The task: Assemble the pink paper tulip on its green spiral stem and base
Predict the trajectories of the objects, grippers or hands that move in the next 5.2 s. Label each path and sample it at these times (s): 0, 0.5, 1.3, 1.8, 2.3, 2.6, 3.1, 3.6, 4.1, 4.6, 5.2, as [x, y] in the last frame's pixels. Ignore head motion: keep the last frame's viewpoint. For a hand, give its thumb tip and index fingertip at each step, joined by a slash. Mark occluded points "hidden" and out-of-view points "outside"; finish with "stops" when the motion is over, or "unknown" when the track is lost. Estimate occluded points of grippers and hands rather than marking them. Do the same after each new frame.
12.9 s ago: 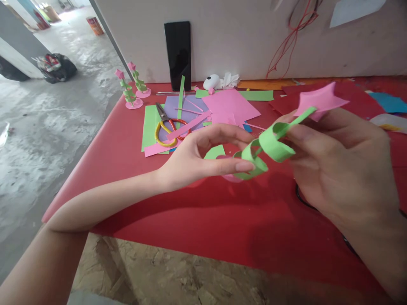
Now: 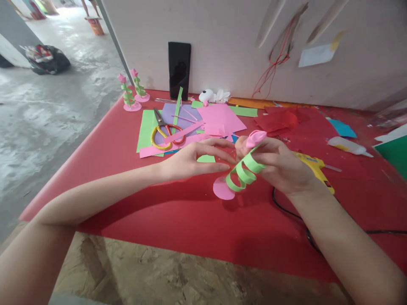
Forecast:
pink paper tulip with green spiral stem and pink base: [245, 169] [270, 157] [331, 147] [346, 156] [357, 164] [357, 171] [350, 182] [345, 172] [286, 166] [257, 171] [249, 171]
left hand: [228, 168]/[237, 167] [221, 182]/[227, 185] [209, 155]/[193, 162] [200, 149]/[200, 150] [271, 186]/[280, 172] [267, 163]/[259, 180] [251, 148]/[240, 162] [217, 151]/[217, 156] [234, 146]/[245, 139] [246, 166]/[258, 165] [244, 152]/[250, 145]
right hand: [246, 156]/[252, 157] [276, 139]/[274, 143] [372, 122]/[343, 134] unknown

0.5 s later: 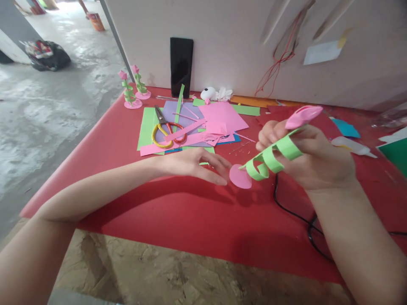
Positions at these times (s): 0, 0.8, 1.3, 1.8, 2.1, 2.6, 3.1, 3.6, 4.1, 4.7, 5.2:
pink paper tulip with green spiral stem and pink base: [275, 156] [340, 146] [354, 156] [365, 164] [365, 171] [359, 182] [356, 173] [292, 165] [261, 171] [253, 171] [240, 173]
left hand: [223, 181]/[229, 184] [211, 154]/[194, 160] [201, 147]/[201, 149] [275, 186]/[284, 172] [271, 162]/[262, 180] [255, 146]/[243, 161] [219, 149]/[218, 155] [237, 145]/[248, 138] [249, 165]/[261, 164] [247, 151]/[253, 144] [247, 164]/[248, 161]
right hand: [282, 138]/[279, 142] [388, 119]/[353, 133] unknown

